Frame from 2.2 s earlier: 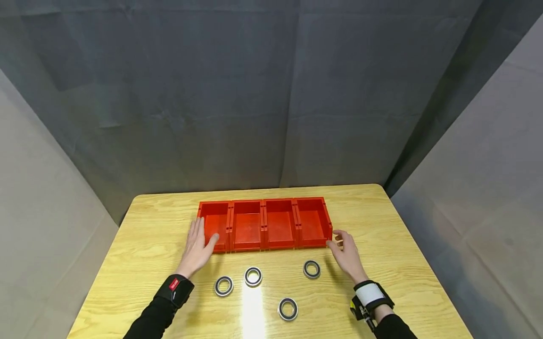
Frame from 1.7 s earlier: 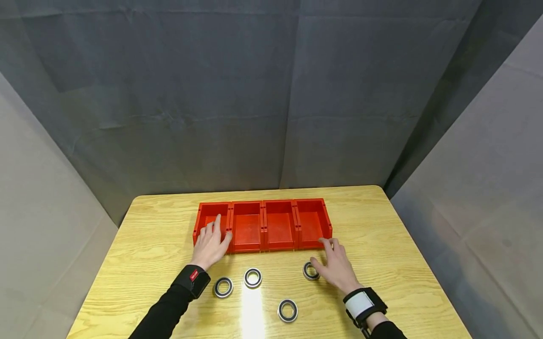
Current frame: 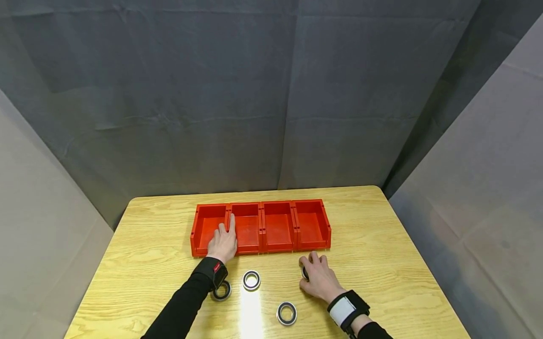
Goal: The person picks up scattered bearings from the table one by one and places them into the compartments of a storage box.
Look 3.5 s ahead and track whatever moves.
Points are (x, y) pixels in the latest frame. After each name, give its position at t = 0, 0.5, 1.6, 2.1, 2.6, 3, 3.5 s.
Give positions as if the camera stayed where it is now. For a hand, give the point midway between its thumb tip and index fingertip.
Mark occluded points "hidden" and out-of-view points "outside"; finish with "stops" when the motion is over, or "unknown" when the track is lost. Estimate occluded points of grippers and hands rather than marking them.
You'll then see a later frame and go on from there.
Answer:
black and silver ring bearing: (309, 273) (309, 273) (310, 269) (313, 259) (315, 247) (313, 239) (311, 229)
right hand: (304, 271) (305, 272) (307, 268) (309, 258) (309, 248) (308, 239) (308, 229)

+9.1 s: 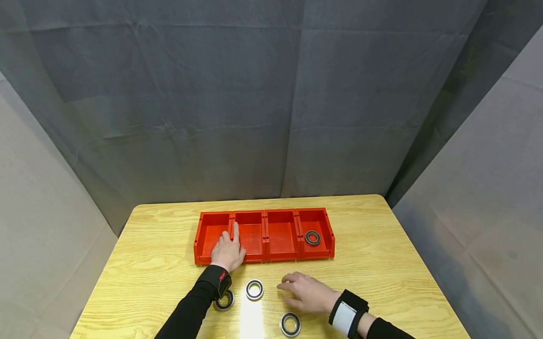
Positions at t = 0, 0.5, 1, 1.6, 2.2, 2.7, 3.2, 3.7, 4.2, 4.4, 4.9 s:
black and silver ring bearing: (290, 325) (290, 325) (290, 325) (289, 325) (289, 326) (289, 327) (288, 322) (288, 305) (288, 281) (288, 273) (288, 258)
right hand: (282, 292) (279, 318) (282, 328) (280, 332) (280, 334) (280, 334) (283, 326) (285, 311) (285, 283) (285, 275) (284, 262)

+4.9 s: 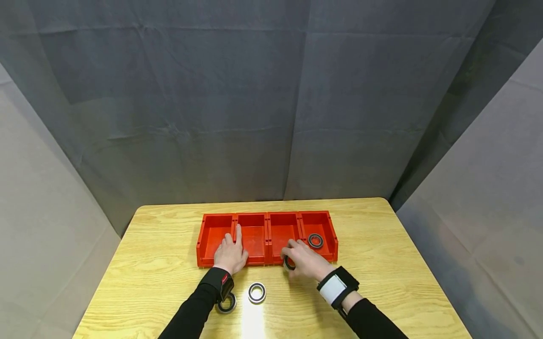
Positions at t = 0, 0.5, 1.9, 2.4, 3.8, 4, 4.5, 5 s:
black and silver ring bearing: (291, 261) (287, 249) (283, 244) stops
left hand: (245, 237) (245, 237) (245, 237) (246, 237) (245, 237) (245, 237) (245, 237) (259, 262)
right hand: (287, 265) (284, 253) (280, 245) (281, 245) (301, 223) stops

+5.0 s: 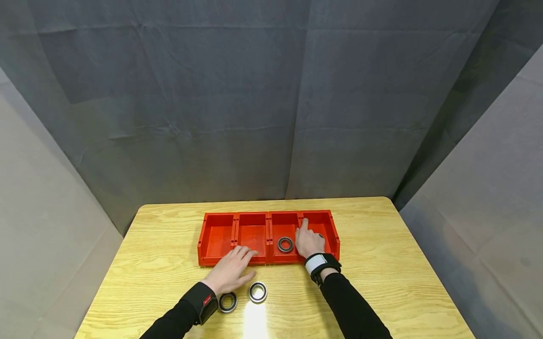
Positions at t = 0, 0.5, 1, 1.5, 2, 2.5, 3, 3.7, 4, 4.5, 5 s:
black and silver ring bearing: (257, 292) (257, 292) (259, 292) (258, 292) (258, 292) (258, 292) (259, 292) (257, 286) (255, 280) (251, 259) (251, 249)
left hand: (260, 261) (271, 288) (269, 298) (268, 299) (268, 298) (267, 298) (267, 296) (266, 288) (265, 282) (260, 261) (259, 250)

